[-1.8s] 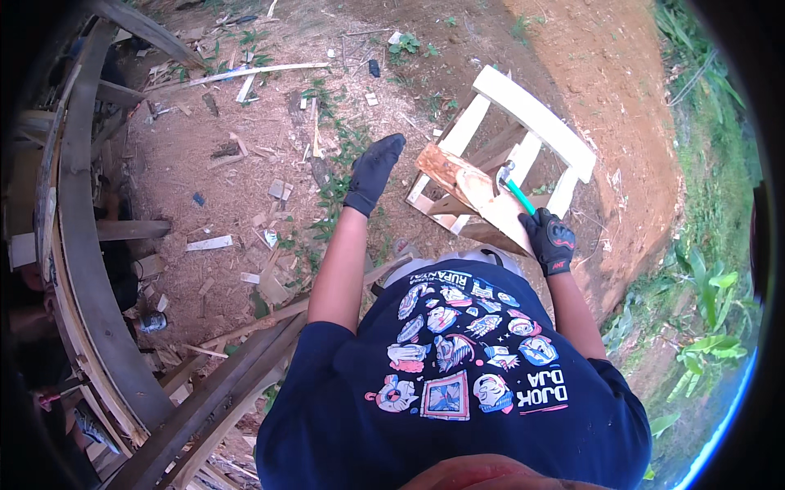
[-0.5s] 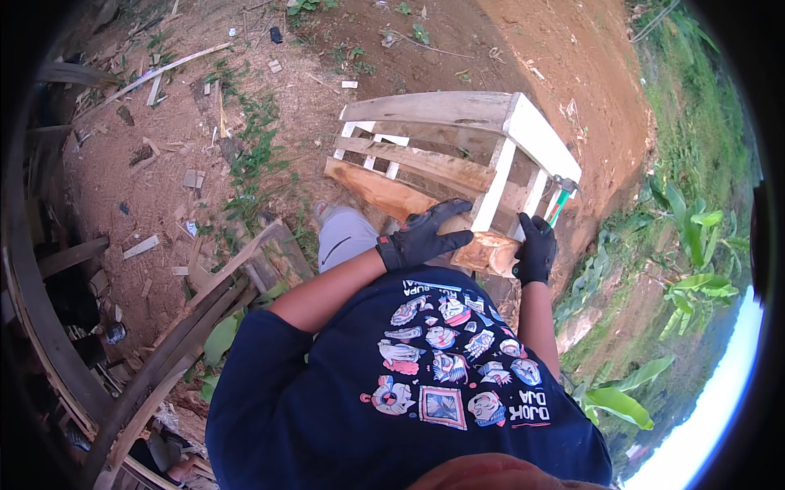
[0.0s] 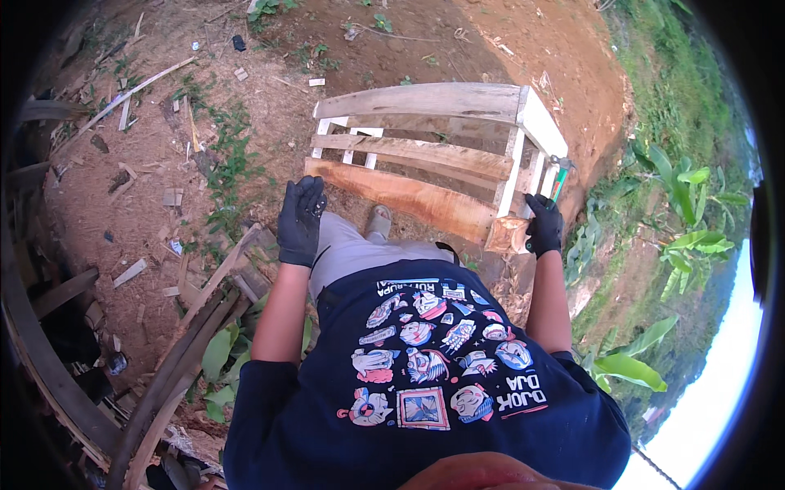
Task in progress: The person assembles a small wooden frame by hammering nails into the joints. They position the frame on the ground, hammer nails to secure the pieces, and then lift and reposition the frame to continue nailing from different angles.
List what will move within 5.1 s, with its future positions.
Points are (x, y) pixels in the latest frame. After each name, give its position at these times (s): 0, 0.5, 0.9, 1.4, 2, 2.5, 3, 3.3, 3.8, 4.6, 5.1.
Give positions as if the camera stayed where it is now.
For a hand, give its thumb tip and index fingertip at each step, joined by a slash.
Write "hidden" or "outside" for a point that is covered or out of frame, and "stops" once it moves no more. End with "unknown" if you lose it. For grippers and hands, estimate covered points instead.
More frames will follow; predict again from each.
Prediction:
wooden slatted crate frame: (439, 157) (438, 158) (436, 155) (433, 150) (437, 151) (436, 147) (444, 144) (455, 146) (429, 146) (348, 109) (287, 103)
green-handled claw hammer: (557, 186) (563, 184) (569, 177) (572, 173) (577, 174) (560, 171) (548, 168) (535, 165) (537, 172) (419, 118) (459, 157)
left hand: (288, 187)/(310, 179) (242, 215)/(246, 206) (205, 236)/(208, 232) (214, 237)/(217, 243) (211, 240)/(215, 244) (217, 242)/(220, 247) (226, 244)/(227, 249) (236, 202)/(239, 199) (341, 155)/(318, 145) (363, 196)/(363, 146) (293, 166)/(254, 109)
right hand: (528, 197)/(535, 197) (536, 199)/(542, 194) (542, 198)/(546, 191) (548, 189)/(550, 187) (553, 185)/(554, 189) (532, 186)/(538, 186) (526, 184)/(525, 182) (510, 180)/(507, 177) (511, 190)/(504, 182) (406, 159)/(395, 152) (445, 177)/(438, 176)

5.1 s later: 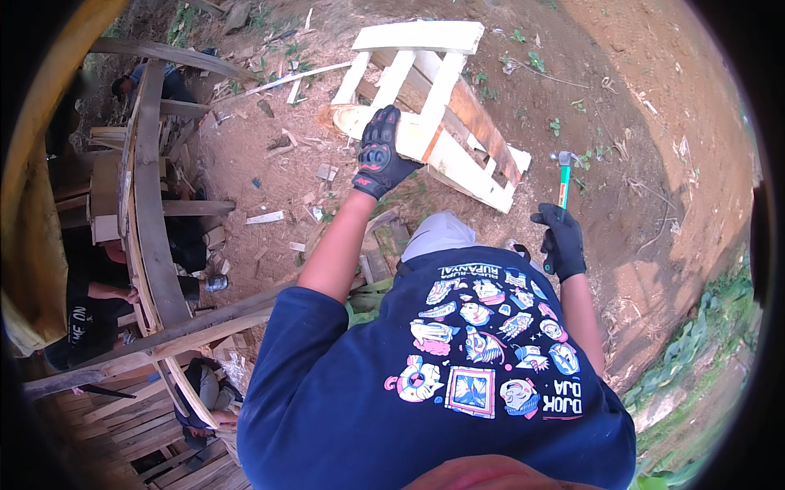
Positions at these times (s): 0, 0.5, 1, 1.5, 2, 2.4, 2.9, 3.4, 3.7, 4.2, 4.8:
wooden slatted crate frame: (423, 113) (424, 113) (427, 125) (438, 121) (437, 121) (434, 119) (432, 112) (446, 123) (450, 118) (457, 120) (457, 121)
green-handled claw hammer: (563, 194) (574, 205) (560, 210) (569, 220) (565, 215) (560, 212) (572, 219) (570, 224) (594, 238) (610, 259) (602, 249)
left hand: (421, 162)/(397, 111) (420, 170)/(408, 139) (416, 154)/(400, 127) (405, 146)/(384, 118) (404, 145)/(388, 106) (402, 146)/(394, 118) (408, 121)/(378, 89) (390, 117)/(371, 83) (387, 124)/(369, 81) (382, 136)/(371, 84) (365, 134)/(374, 83)
right hand: (546, 209)/(542, 209) (556, 219)/(553, 225) (546, 234)/(545, 236) (554, 241)/(549, 242) (550, 236)/(547, 237) (547, 234)/(545, 237) (555, 240)/(553, 244) (555, 242)/(551, 246) (575, 248)/(571, 251) (594, 261)/(587, 264) (586, 254)/(580, 258)

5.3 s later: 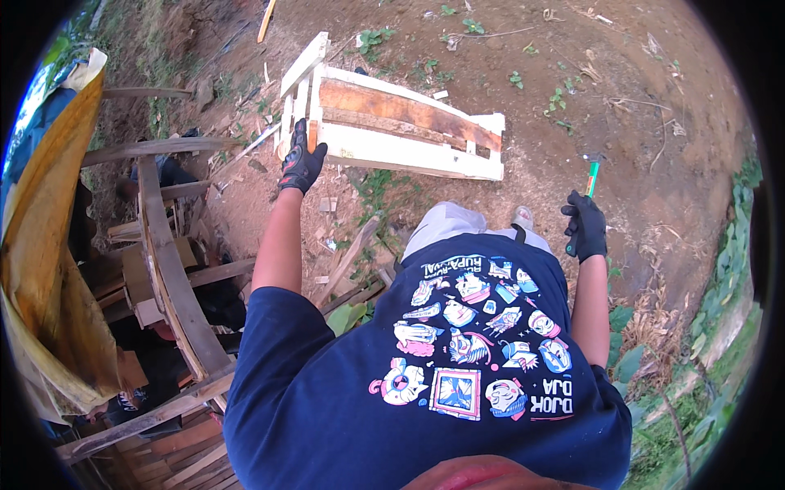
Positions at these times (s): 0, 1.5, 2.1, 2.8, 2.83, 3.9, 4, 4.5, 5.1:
wooden slatted crate frame: (390, 116) (440, 124) (400, 127) (427, 124) (427, 125) (521, 142) (529, 141) (546, 147) (548, 144)
green-handled claw hammer: (591, 183) (524, 139) (395, 178) (278, 189) (285, 188) (347, 244) (354, 251) (412, 285) (437, 297)
left hand: (324, 146)/(301, 120) (508, 210)/(519, 188) (406, 169)/(434, 163) (277, 176)/(286, 182) (283, 173)/(292, 179) (349, 228)/(356, 236) (354, 237)/(363, 246) (418, 281)/(424, 293) (443, 295)/(449, 306)
right hand: (573, 192)/(572, 200) (518, 175)/(524, 164) (430, 204)/(423, 179) (367, 154)/(394, 121) (372, 153)/(396, 119) (614, 132)/(620, 143) (627, 129)/(630, 144) (656, 135)/(646, 148) (660, 133)/(651, 146)

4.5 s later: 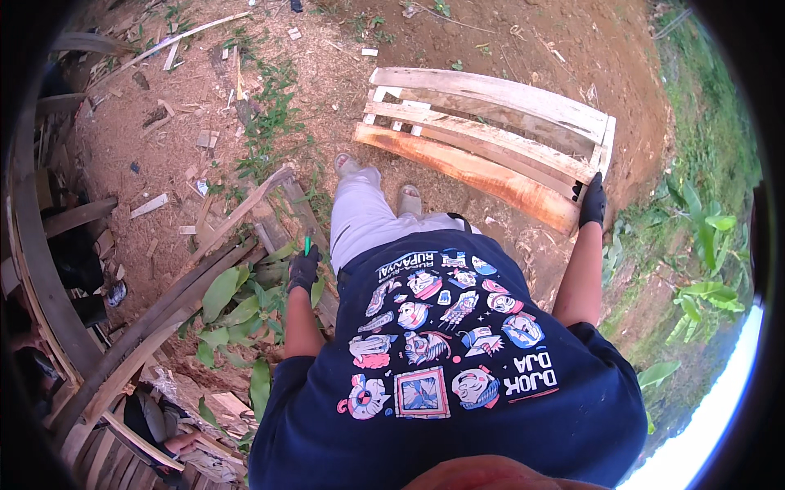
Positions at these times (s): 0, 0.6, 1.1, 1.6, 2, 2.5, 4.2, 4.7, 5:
green-handled claw hammer: (307, 249) (328, 264) stops
left hand: (316, 245)/(318, 259) (334, 262)/(340, 275) (343, 263)/(347, 274) (343, 264)/(347, 276) (345, 264)/(348, 276) (340, 263)/(344, 275) (340, 260)/(341, 274) (344, 263)/(343, 277) (346, 265)/(344, 279)

